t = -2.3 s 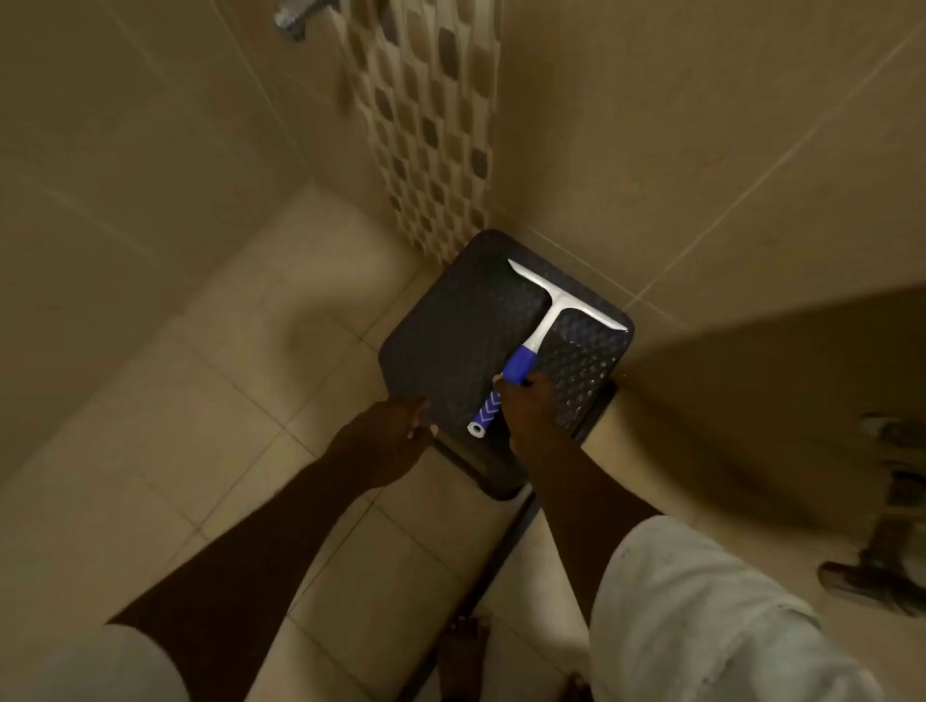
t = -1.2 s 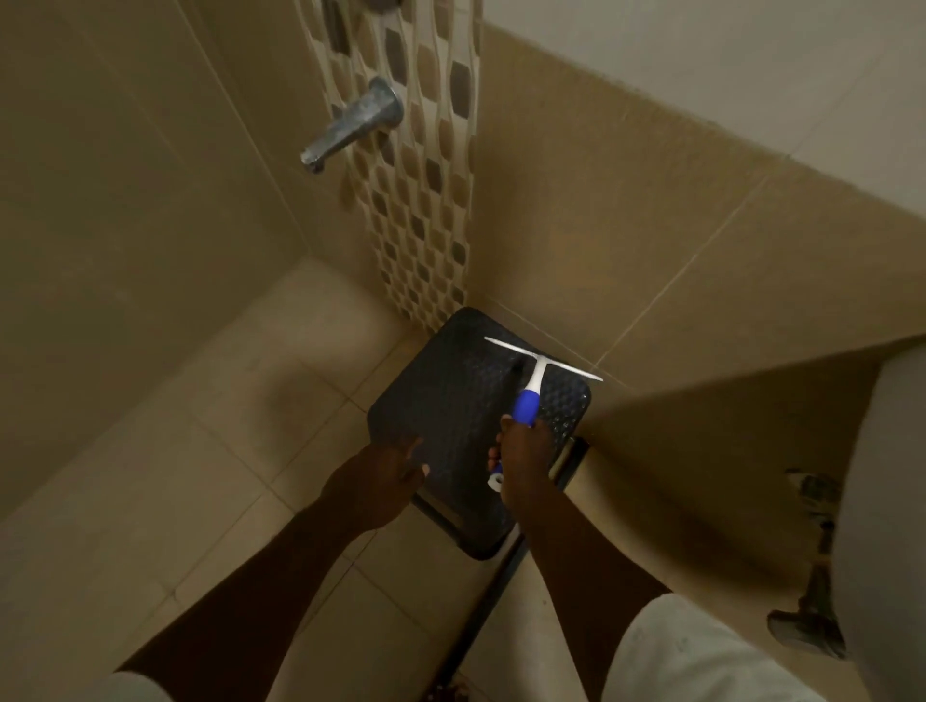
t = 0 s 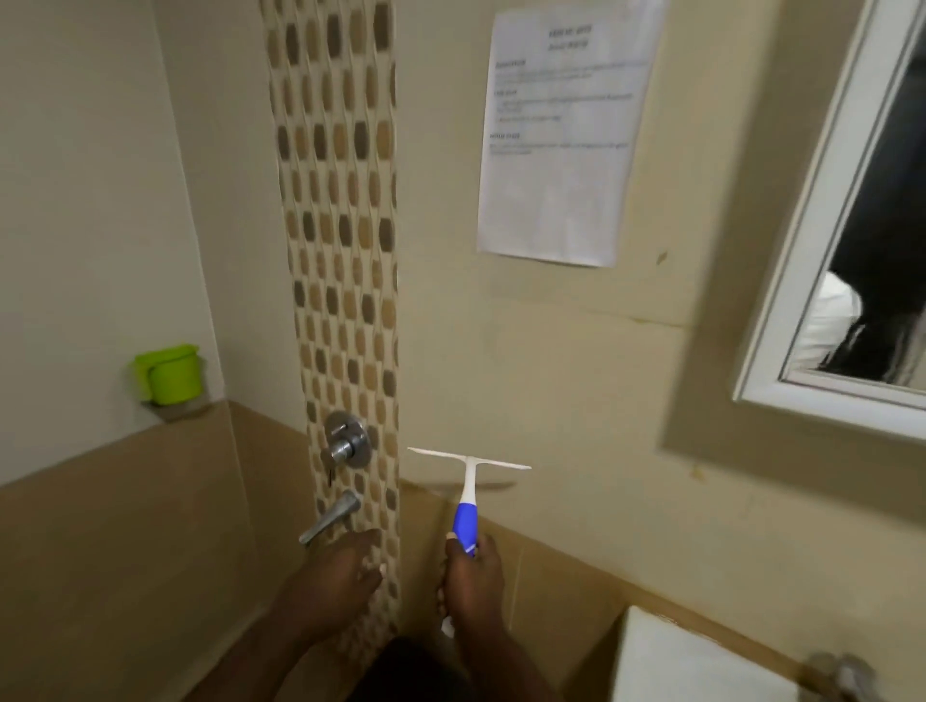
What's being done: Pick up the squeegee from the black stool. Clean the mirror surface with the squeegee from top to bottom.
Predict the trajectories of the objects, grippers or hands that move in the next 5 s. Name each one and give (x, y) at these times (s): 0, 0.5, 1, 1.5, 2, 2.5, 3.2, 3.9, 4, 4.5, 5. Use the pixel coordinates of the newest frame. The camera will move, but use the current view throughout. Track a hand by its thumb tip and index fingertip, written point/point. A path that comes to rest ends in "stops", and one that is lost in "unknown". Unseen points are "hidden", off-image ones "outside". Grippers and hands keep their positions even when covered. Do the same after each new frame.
white squeegee with blue handle: (467, 502) (549, 345) outside outside outside outside outside outside outside outside outside
left hand: (381, 561)/(381, 524) (444, 452)/(440, 406) (604, 288)/(595, 229) (766, 117)/(766, 36) (757, 141)/(754, 65) (764, 146)/(755, 69) (763, 147)/(757, 61) (743, 155)/(738, 75) (750, 157)/(748, 76) (738, 173)/(730, 99) (734, 193)/(727, 121)
right hand: (447, 536)/(451, 545) (525, 401)/(528, 415) (831, 104)/(837, 116) outside outside outside outside outside outside outside outside

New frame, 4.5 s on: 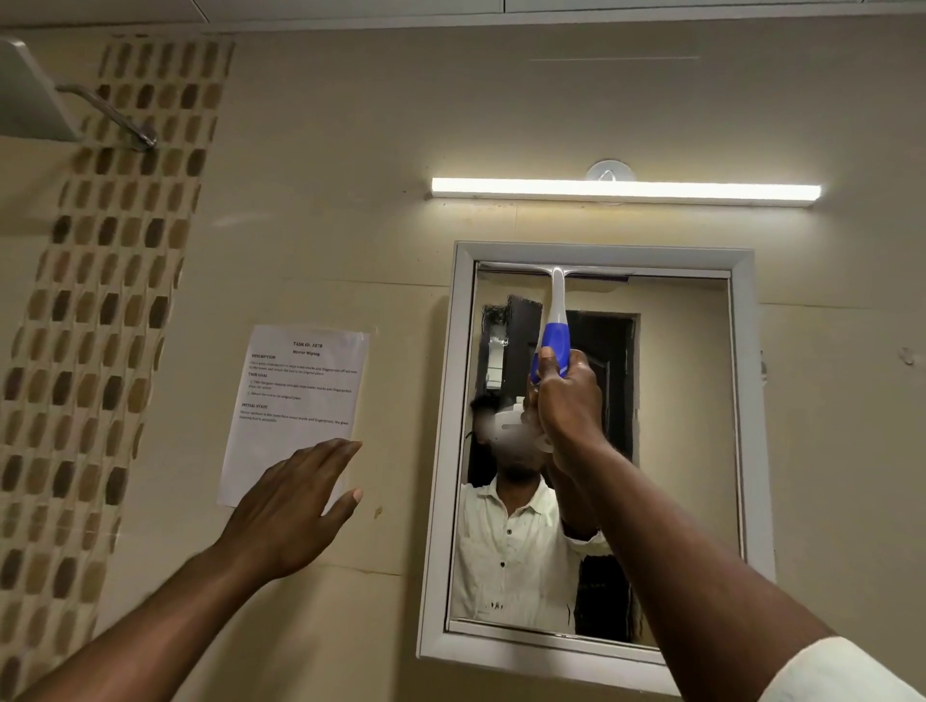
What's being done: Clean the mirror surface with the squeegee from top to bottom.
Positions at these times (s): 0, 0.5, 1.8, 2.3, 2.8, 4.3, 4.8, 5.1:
white squeegee with blue handle: (557, 323) (556, 339) (554, 421) (549, 468) (543, 528) outside outside (580, 573)
left hand: (358, 481)/(358, 429) (362, 492)/(362, 441) (366, 538)/(366, 485) (368, 569)/(369, 513) (359, 599)/(361, 542) (343, 686)/(348, 617) (346, 670)/(352, 602) (361, 600)/(366, 536)
right hand: (544, 349)/(550, 348) (545, 366)/(550, 365) (542, 451)/(547, 444) (535, 500)/(534, 499) (527, 564)/(529, 550) outside outside (565, 611)/(546, 630)

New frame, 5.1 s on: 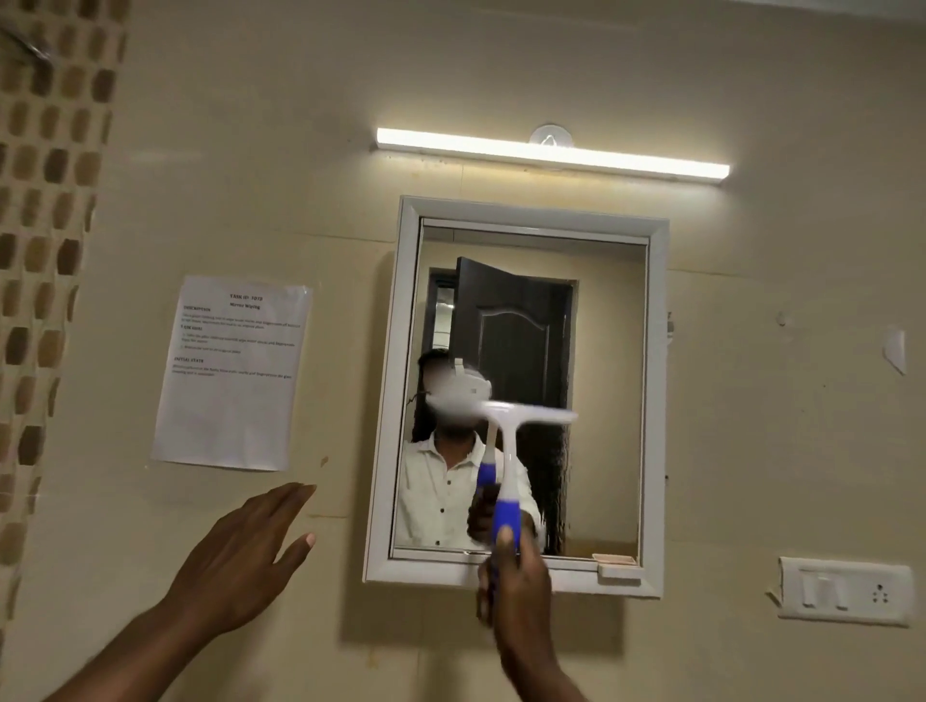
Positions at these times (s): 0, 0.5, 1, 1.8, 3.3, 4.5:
white squeegee with blue handle: (508, 496) (567, 297) (567, 287) (563, 392) (593, 660) (603, 298)
left hand: (311, 530)/(314, 476) (343, 447)/(341, 396) (372, 396)/(361, 333) (391, 453)/(380, 392) (423, 545)/(418, 478) (422, 444)/(420, 380)
right hand: (495, 527)/(478, 544) (562, 320)/(545, 333) (565, 308)/(551, 317) (558, 415)/(541, 426) (593, 698)/outside (606, 318)/(587, 333)

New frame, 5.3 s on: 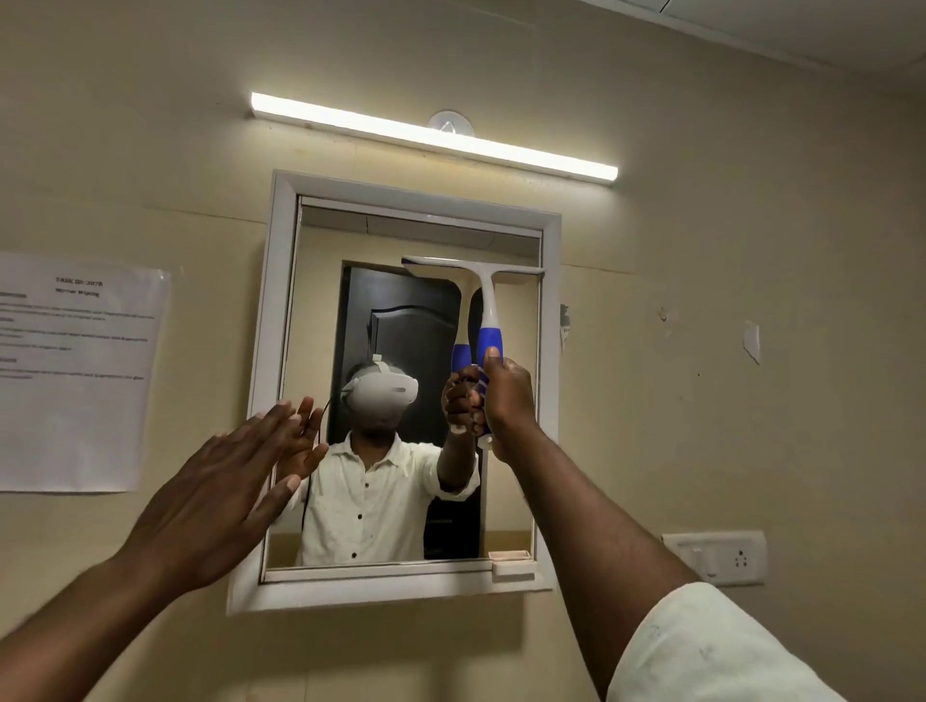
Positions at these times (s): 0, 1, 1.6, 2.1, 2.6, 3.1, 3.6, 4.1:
white squeegee with blue handle: (491, 329) (482, 511) (479, 643) (484, 664) (401, 349) (368, 271) (380, 272) (420, 278)
left hand: (290, 480)/(291, 404) (286, 578)/(288, 496) (265, 632)/(271, 550) (273, 622)/(276, 538) (231, 456)/(232, 382) (209, 343)/(206, 267) (236, 358)/(230, 287) (258, 375)/(252, 306)
right hand: (492, 350)/(474, 367) (482, 539)/(464, 559) (479, 681)/outside outside (423, 376)/(430, 363) (409, 288)/(400, 260) (420, 291)/(409, 253) (457, 297)/(443, 261)

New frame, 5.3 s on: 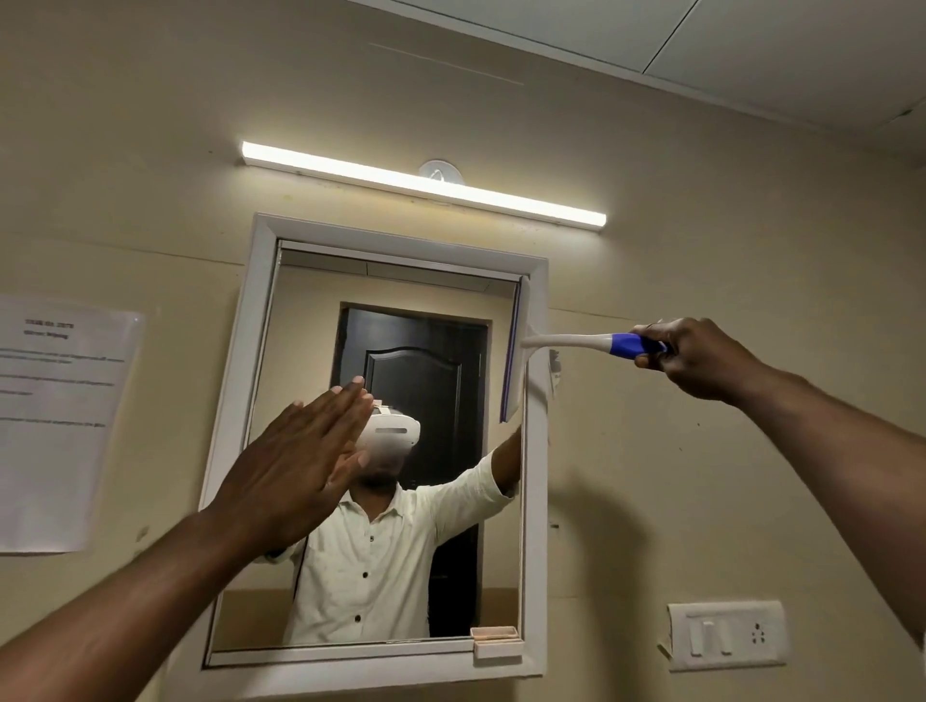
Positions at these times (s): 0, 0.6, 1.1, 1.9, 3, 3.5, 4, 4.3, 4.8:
white squeegee with blue handle: (608, 343) (541, 349) (370, 416) (366, 443) (622, 490) (612, 486) (360, 518) (353, 541) (344, 558)
left hand: (364, 450)/(367, 381) (264, 453)/(261, 376) (156, 463)/(164, 382) (164, 488)/(176, 408) (393, 519)/(396, 446) (307, 532)/(309, 453) (133, 552)/(144, 468) (100, 565)/(115, 479) (144, 577)/(157, 494)
right hand: (641, 356)/(633, 328) (571, 372)/(562, 343) (407, 429)/(394, 393) (391, 457)/(386, 425) (658, 511)/(641, 481) (657, 510)/(638, 475) (401, 542)/(380, 498) (390, 567)/(373, 528) (379, 586)/(367, 538)

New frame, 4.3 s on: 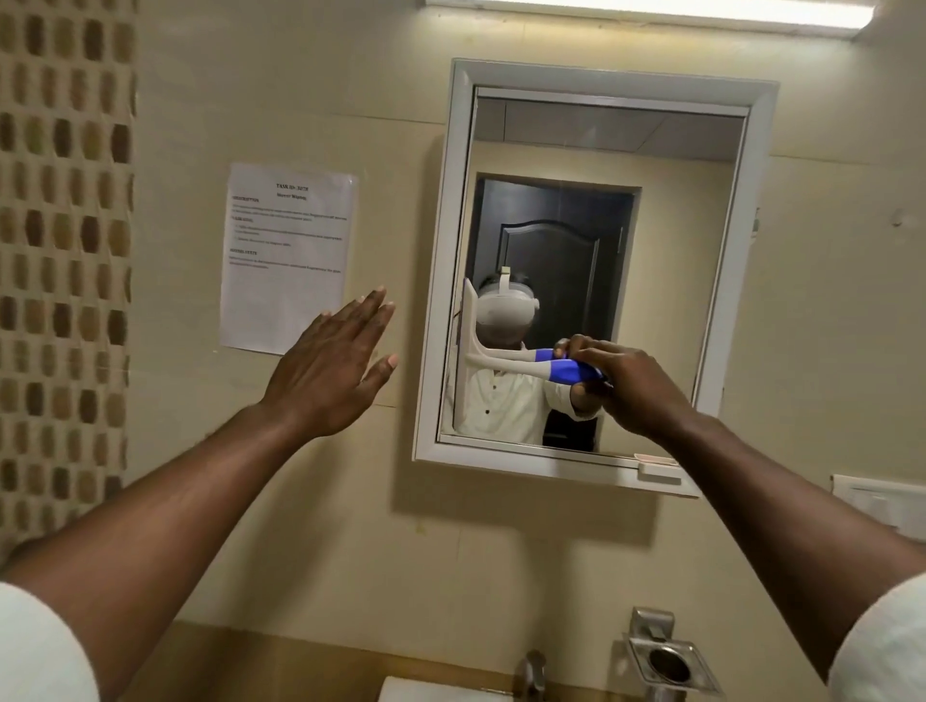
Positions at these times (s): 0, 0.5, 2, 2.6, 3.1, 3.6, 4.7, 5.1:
white squeegee with blue handle: (547, 369) (538, 382) (819, 412) (763, 210) (692, 171) (687, 173) (670, 249) (660, 303)
left hand: (393, 355)/(389, 299) (416, 368)/(413, 313) (563, 387)/(558, 334) (548, 318)/(544, 255) (514, 308)/(513, 247) (508, 311)/(507, 250) (518, 352)/(518, 294) (509, 382)/(509, 326)
right hand: (579, 392)/(564, 361) (568, 405)/(556, 370) (875, 438)/(849, 403) (748, 248)/(752, 241) (665, 198)/(681, 198) (663, 202)/(681, 202) (650, 276)/(663, 273) (640, 329)/(650, 329)

